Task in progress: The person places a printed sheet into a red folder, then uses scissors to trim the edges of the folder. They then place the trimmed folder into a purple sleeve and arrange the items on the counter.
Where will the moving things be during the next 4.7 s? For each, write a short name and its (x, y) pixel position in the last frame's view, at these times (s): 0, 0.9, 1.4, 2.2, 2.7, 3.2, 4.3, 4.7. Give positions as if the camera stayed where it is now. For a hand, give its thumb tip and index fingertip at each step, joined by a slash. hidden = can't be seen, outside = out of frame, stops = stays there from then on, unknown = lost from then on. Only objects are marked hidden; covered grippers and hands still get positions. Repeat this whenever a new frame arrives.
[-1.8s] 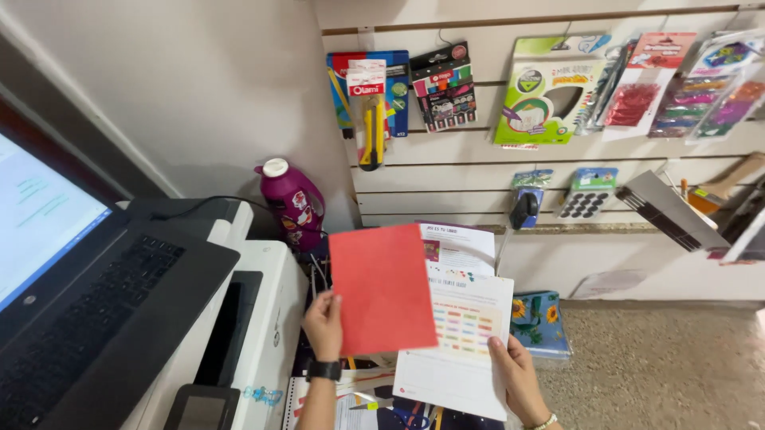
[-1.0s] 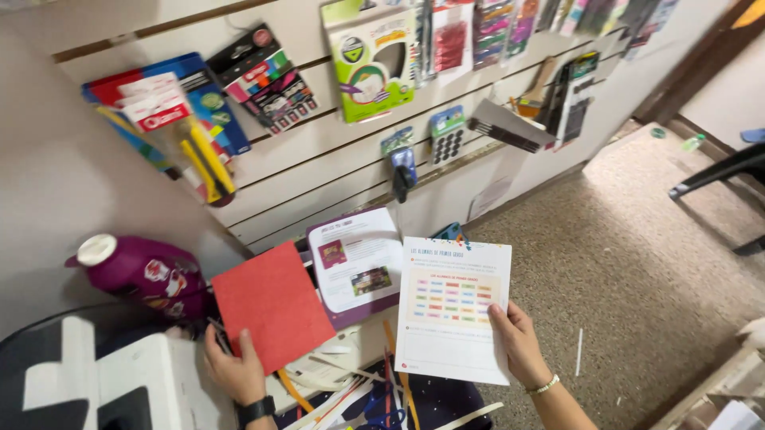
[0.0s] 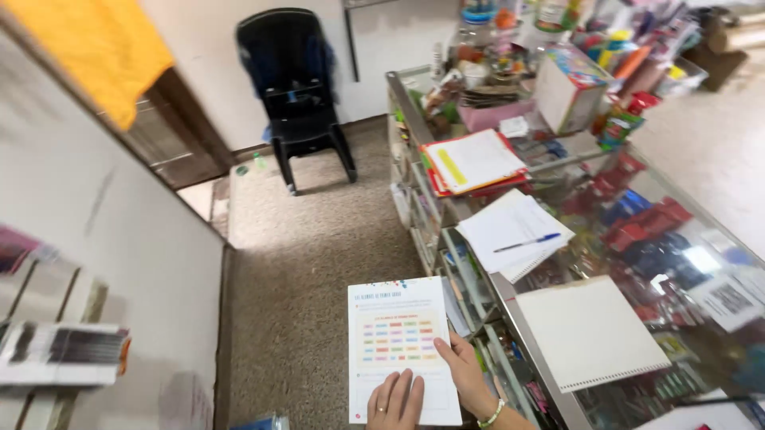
printed worksheet with colorful word grid: (402, 349) (473, 204) (474, 157) (479, 156) (479, 156) hidden hidden hidden
left hand: (422, 400)/(421, 380) (438, 197)/(441, 206) (449, 169)/(434, 173) (389, 261)/(371, 248) (376, 412)/(362, 394) outside outside outside
right hand: (437, 338)/(425, 334) (509, 223)/(512, 211) (510, 162)/(514, 159) (485, 225)/(486, 220) unknown

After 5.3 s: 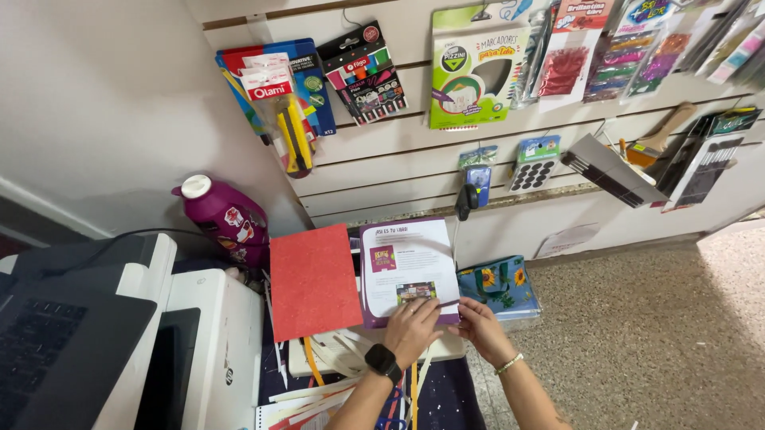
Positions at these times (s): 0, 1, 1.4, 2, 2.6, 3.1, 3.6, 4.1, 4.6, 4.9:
left hand: (442, 334)/(439, 309) (438, 313)/(434, 312) (434, 306)/(434, 302) (442, 336)/(440, 301) (427, 298)/(422, 299) (424, 300)/(434, 294) (440, 314)/(441, 305) (434, 302)/(429, 301) (425, 301)/(436, 282) (448, 320)/(450, 294)
right hand: (457, 307)/(450, 302) (455, 313)/(455, 312) (455, 308)/(453, 312) (459, 300)/(454, 312) (462, 305)/(464, 301) (458, 310)/(458, 302) (458, 303)/(463, 312) (463, 303)/(463, 309) (462, 307)/(462, 307) (462, 304)/(457, 304)

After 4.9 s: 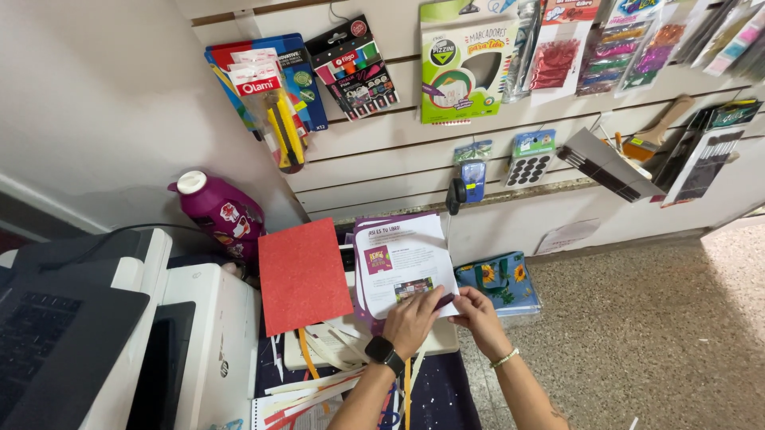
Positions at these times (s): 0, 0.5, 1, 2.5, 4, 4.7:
red cardstock sheet (folder cover): (304, 276) (304, 276) (304, 276) (304, 276) (365, 254) (360, 246)
stack of purple-bordered printed pages: (405, 266) (395, 250) (371, 271) (404, 283) (366, 226) (362, 225)
left hand: (440, 312)/(441, 286) (388, 283)/(389, 277) (313, 273)/(314, 267) (413, 346)/(415, 315) (332, 248)/(328, 243) (329, 252)/(321, 243)
right hand: (454, 296)/(449, 296) (449, 285)/(438, 285) (412, 266)/(419, 263) (431, 296)/(430, 290) (408, 237)/(402, 222) (396, 247)/(401, 232)

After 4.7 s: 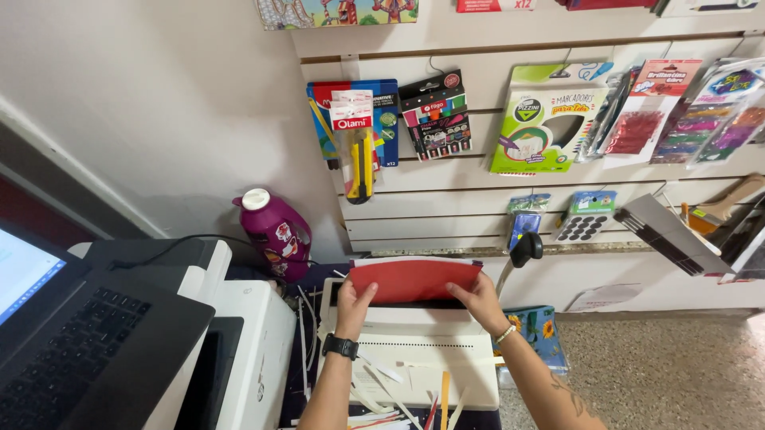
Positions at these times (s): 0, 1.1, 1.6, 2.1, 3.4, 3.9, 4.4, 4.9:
red cardstock sheet (folder cover): (412, 281) (399, 263) (411, 272) (411, 268) hidden (408, 277) (408, 265) (407, 270)
stack of purple-bordered printed pages: (414, 259) (446, 233) (465, 256) (464, 256) (413, 312) (467, 281) (461, 260) (415, 255)
left hand: (378, 282)/(370, 271) (375, 280)/(373, 273) (385, 275)/(383, 273) (388, 278)/(384, 273) (372, 296)/(372, 288) (367, 274)/(372, 262) (366, 265)/(369, 257) (363, 260)/(369, 256)
right hand: (445, 286)/(451, 272) (458, 278)/(464, 258) (436, 275)/(443, 267) (437, 276)/(441, 272) (442, 316)/(442, 307) (451, 282)/(460, 295) (439, 271)/(453, 250) (444, 267)/(449, 275)

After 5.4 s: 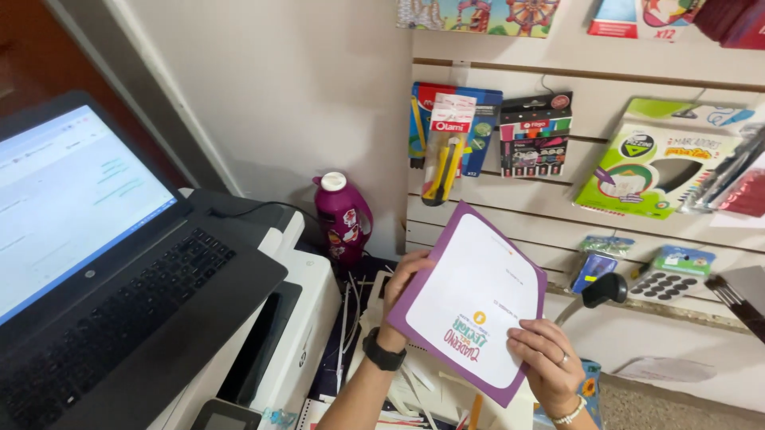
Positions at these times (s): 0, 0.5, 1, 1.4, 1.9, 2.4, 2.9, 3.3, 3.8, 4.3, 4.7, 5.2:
stack of purple-bordered printed pages: (470, 301) (472, 307) (465, 318) (477, 316) (480, 317) (466, 334) (481, 316) (499, 319) (491, 320) (480, 321) (474, 323) (466, 318)
left hand: (435, 287)/(433, 267) (410, 302)/(430, 252) (439, 320)/(447, 293) (425, 312)/(430, 290) (421, 304)/(428, 290) (448, 305)/(456, 265) (438, 300)/(424, 266) (452, 314)/(442, 287) (442, 306)/(436, 308) (430, 302)/(423, 307) (434, 308)/(428, 305) (425, 300)/(422, 307)
right hand: (515, 345)/(511, 343) (521, 342)/(510, 332) (503, 387)/(510, 320) (515, 348)/(514, 330) (519, 346)/(515, 331) (512, 338)/(506, 336) (513, 346)/(515, 320) (526, 354)/(530, 333) (524, 351)/(528, 324) (523, 351)/(519, 331) (515, 346)/(509, 335) (517, 347)/(499, 339)

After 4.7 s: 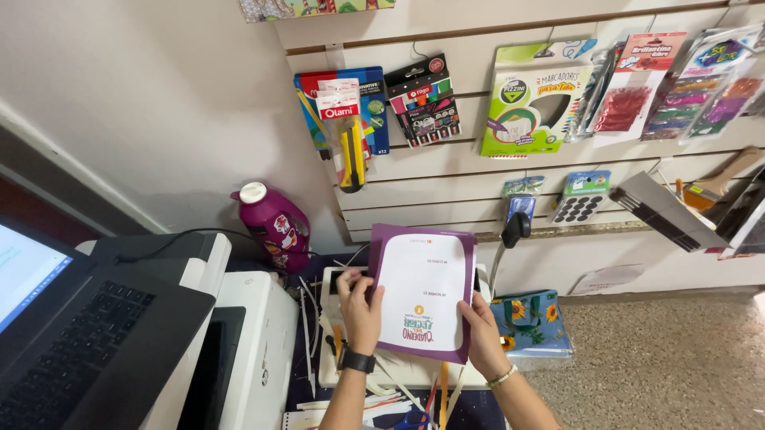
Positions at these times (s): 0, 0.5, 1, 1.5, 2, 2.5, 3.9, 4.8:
stack of purple-bordered printed pages: (421, 291) (415, 288) (404, 279) (403, 275) (391, 311) (406, 328) (421, 304) (421, 302)
left hand: (381, 288)/(375, 287) (374, 283)/(374, 290) (365, 276)/(367, 276) (364, 269)/(368, 268) (351, 299)/(345, 293) (370, 317)/(351, 298) (383, 289)/(379, 273) (381, 288)/(366, 268)
right hand: (461, 301)/(455, 293) (464, 301)/(449, 299) (442, 336)/(449, 297) (441, 325)/(446, 302) (443, 322)/(451, 301) (449, 317)/(453, 299) (454, 311)/(453, 298) (455, 310)/(452, 300)

